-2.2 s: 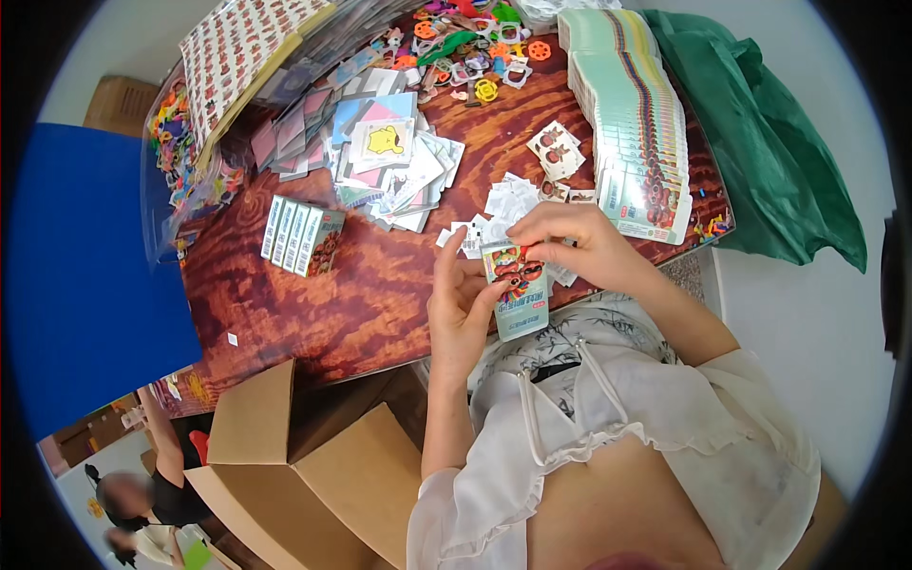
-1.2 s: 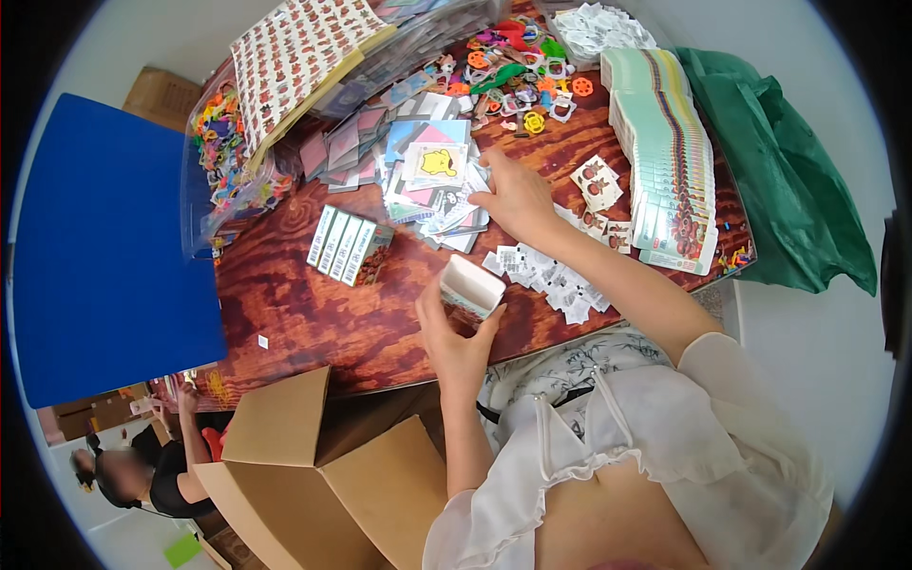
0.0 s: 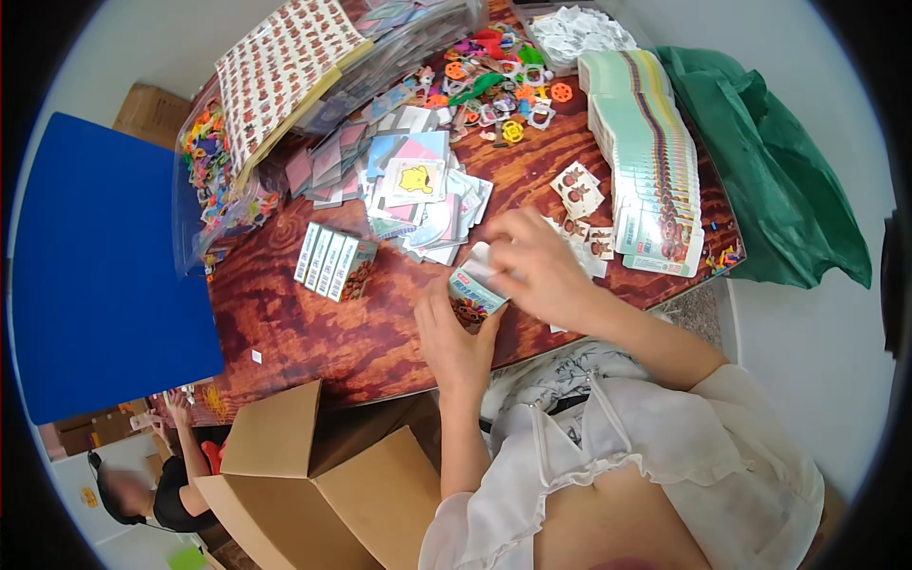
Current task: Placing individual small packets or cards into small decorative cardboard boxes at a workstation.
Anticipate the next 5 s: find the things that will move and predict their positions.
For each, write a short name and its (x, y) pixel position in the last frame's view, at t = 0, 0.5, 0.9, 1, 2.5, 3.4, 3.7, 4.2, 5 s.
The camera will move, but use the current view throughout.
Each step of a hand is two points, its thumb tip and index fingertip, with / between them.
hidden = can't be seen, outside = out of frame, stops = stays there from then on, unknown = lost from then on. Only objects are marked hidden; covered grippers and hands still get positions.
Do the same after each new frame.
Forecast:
small mint-green printed box: (476, 289) (455, 292) (458, 292) (456, 293) (471, 303) (459, 308) (459, 306) (457, 301) (457, 297)
yellow plastic toy wheel: (512, 131) (512, 131) (512, 131) (512, 131) (512, 131) (516, 136) (537, 135) (555, 86) hidden
right hand: (494, 269)/(501, 262) (565, 225)/(567, 225) (559, 249)/(560, 240) (559, 251)/(557, 240) (561, 236)/(562, 227) (517, 140)/(517, 130) (537, 136)/(532, 134) (538, 90)/(540, 86) (529, 85)/(525, 81)

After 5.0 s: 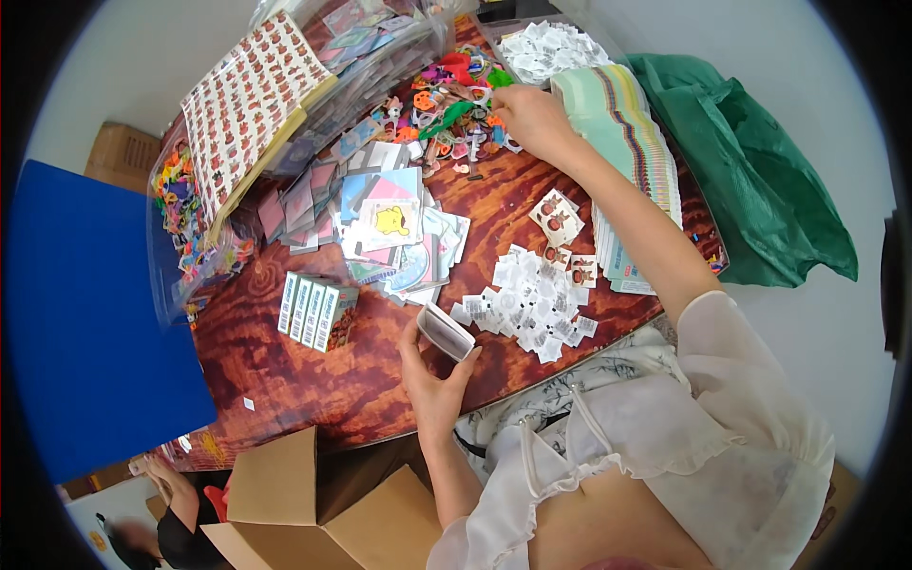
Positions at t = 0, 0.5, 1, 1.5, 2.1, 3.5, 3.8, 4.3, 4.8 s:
small mint-green printed box: (445, 335) (445, 334) (456, 314) (461, 341) (460, 345) (441, 338) (443, 338) (436, 336) (433, 341)
yellow plastic toy wheel: hidden hidden (468, 108) (493, 306) hidden (450, 350) (451, 349) (445, 349) (441, 354)
pale pink plastic toy: hidden hidden (436, 126) (462, 330) hidden hidden hidden hidden hidden
small cartoon sticker: hidden hidden hidden (580, 275) (580, 275) (556, 263) (536, 236) (531, 238) hidden
left hand: (475, 350)/(419, 317) (472, 352)/(421, 314) (486, 336)/(431, 310) (491, 359)/(435, 330) (485, 356)/(434, 325) (478, 354)/(419, 327) (481, 354)/(422, 326) (474, 354)/(415, 326) (471, 358)/(412, 330)
right hand: (502, 109)/(497, 105) (459, 113)/(461, 110) (435, 124)/(440, 129) (470, 326)/(472, 317) (474, 337)/(444, 316) (555, 261)/(553, 253) (540, 235)/(534, 223) (542, 268)/(541, 258) (502, 270)/(500, 263)

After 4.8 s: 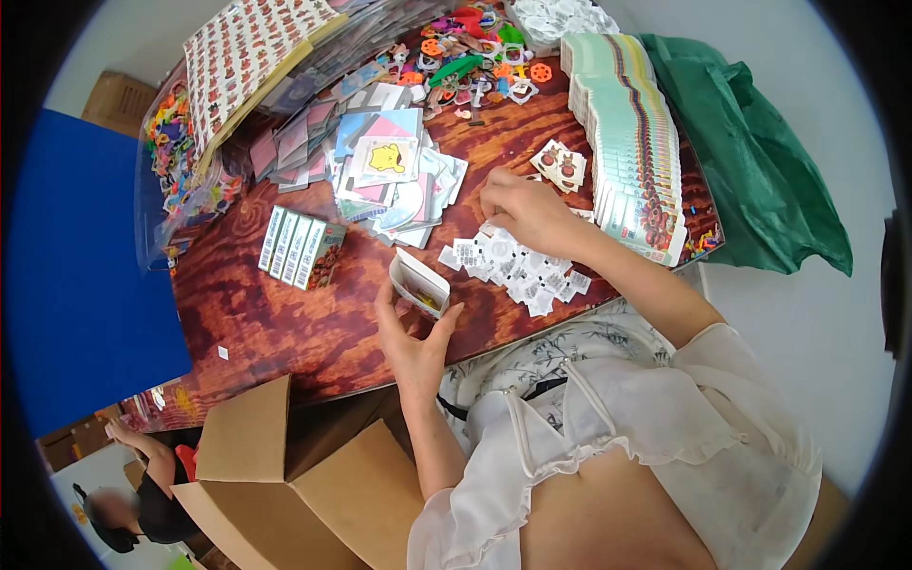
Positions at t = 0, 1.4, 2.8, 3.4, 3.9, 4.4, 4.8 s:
small mint-green printed box: (419, 286) (447, 281) (501, 283) (510, 286) (478, 274) (335, 256) (335, 256)
small white barcode label: (489, 225) (463, 255) hidden hidden hidden hidden hidden
left hand: (458, 307)/(398, 274) (480, 295)/(421, 270) (491, 297)/(435, 253) (496, 295)/(448, 251) (461, 291)/(430, 255) (360, 274)/(317, 255) (726, 296)/(774, 247)
right hand: (496, 220)/(495, 213) (476, 266)/(472, 244) (502, 264)/(500, 251) (522, 261)/(516, 254) (514, 261)/(498, 244) (493, 322)/(482, 321) (536, 342)/(522, 338)

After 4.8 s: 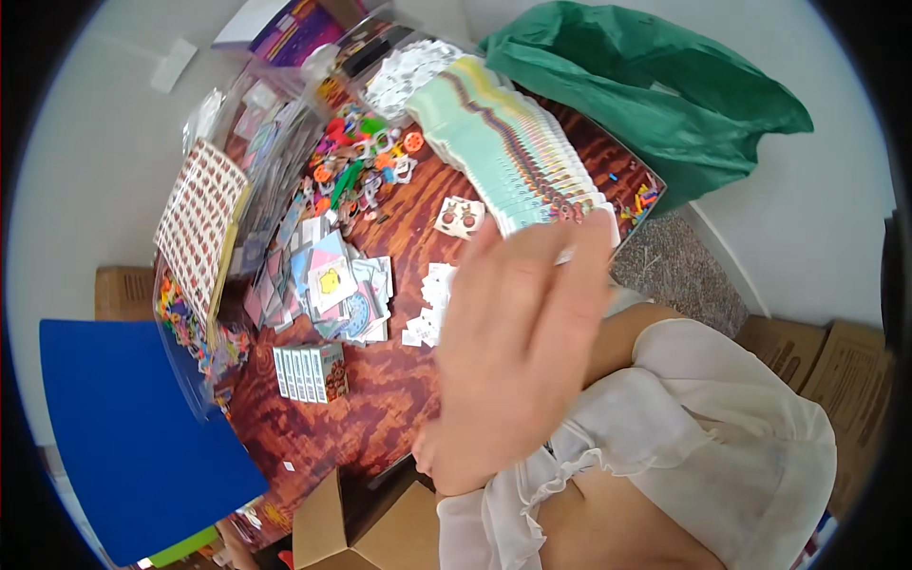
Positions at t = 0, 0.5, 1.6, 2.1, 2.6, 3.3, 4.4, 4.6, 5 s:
small mint-green printed box: hidden hidden (554, 292) (489, 344) (492, 364) (500, 364) (494, 378) (489, 379) (464, 367)
left hand: (595, 289)/(597, 220) (586, 368)/(594, 333) (526, 375)/(494, 339) (538, 372)/(514, 334) (490, 373)/(488, 349) (495, 379)/(466, 357) (489, 382)/(435, 356) (484, 381)/(438, 353) (460, 387)/(417, 356)
right hand: (508, 378)/(496, 378) (504, 399)/(491, 396) (576, 269)/(581, 264) (496, 351)/(478, 337) (488, 365)/(501, 346) (494, 339)/(481, 335) (482, 350)/(478, 344) (488, 354)/(477, 350) (464, 327)/(458, 325)

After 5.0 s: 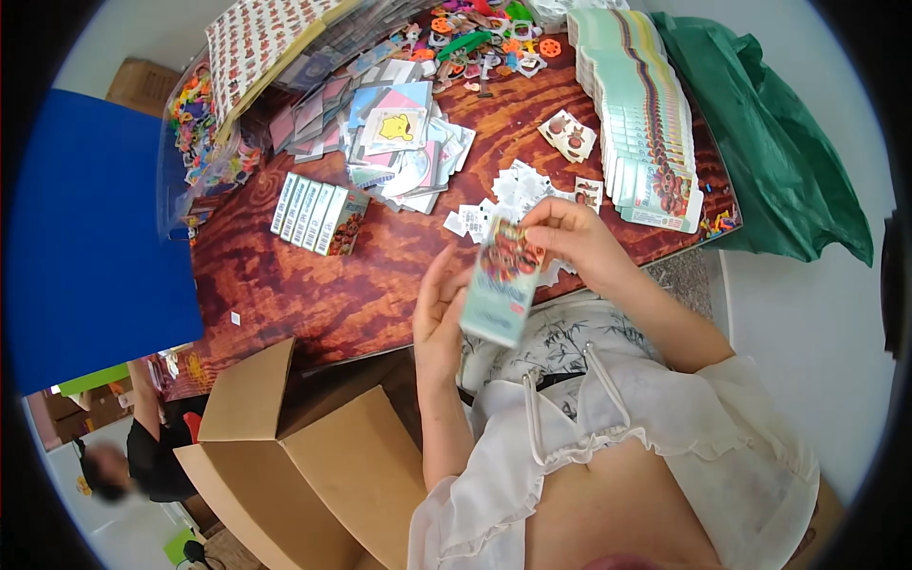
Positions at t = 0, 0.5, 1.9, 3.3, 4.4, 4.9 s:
small mint-green printed box: (503, 281) (432, 268) (439, 270) (439, 265) (444, 254) (438, 247)
yellow bear card packet: (395, 128) (395, 128) (446, 215) (443, 257) (444, 247) (434, 243)
white plastic toy ring: hidden (532, 63) (532, 63) (532, 63) (524, 79) (477, 93)
left hand: (488, 300)/(456, 248) (454, 292)/(400, 255) (470, 281)/(413, 253) (459, 287)/(409, 253) (466, 277)/(415, 241) (464, 264)/(408, 233)
right hand: (526, 239)/(518, 235) (461, 200)/(461, 203) (469, 202)/(480, 188) (587, 187)/(586, 184) (521, 78)/(518, 77) (480, 89)/(482, 82)

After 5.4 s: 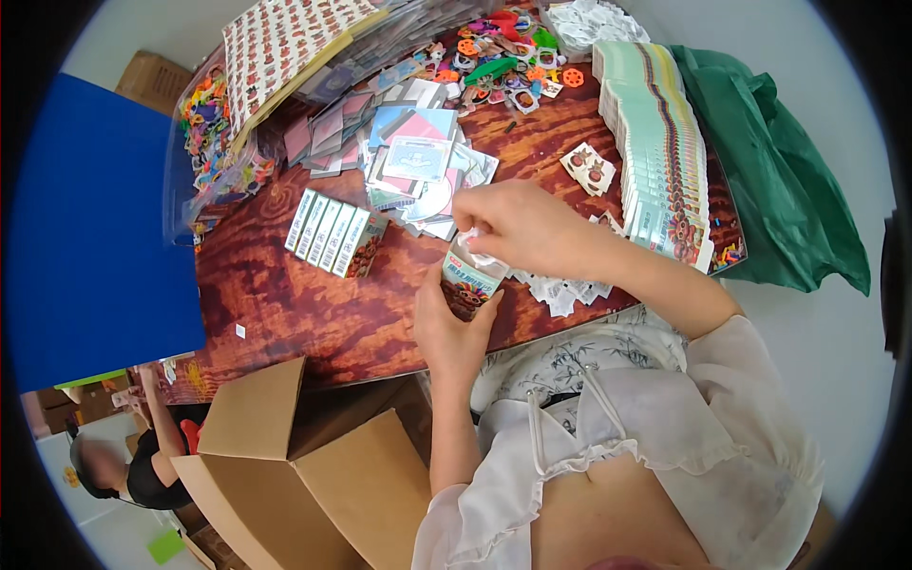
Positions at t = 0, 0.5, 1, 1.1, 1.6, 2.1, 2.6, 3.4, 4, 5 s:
small mint-green printed box: (470, 279) (476, 292) (458, 274) (463, 270) (449, 281) (452, 281) (465, 288) (470, 290) (477, 289) (484, 293)
small cartoon sticker: (607, 227) (607, 227) (607, 227) (607, 227) (607, 227) (607, 227) (607, 227) (596, 227) (576, 246) hidden
left hand: (490, 294)/(444, 266) (498, 304)/(448, 271) (493, 301)/(439, 267) (497, 298)/(443, 265) (482, 306)/(427, 273) (486, 306)/(432, 271) (498, 315)/(443, 279) (494, 321)/(442, 284) (498, 320)/(449, 279) (504, 311)/(452, 274)
right hand: (473, 247)/(471, 229) (484, 268)/(475, 253) (599, 171)/(603, 157) (597, 171)/(603, 159) (611, 159)/(605, 150) (633, 255)/(627, 250) (651, 237)/(644, 227) (590, 237)/(593, 229) (571, 255)/(571, 245) (516, 296)/(503, 273)

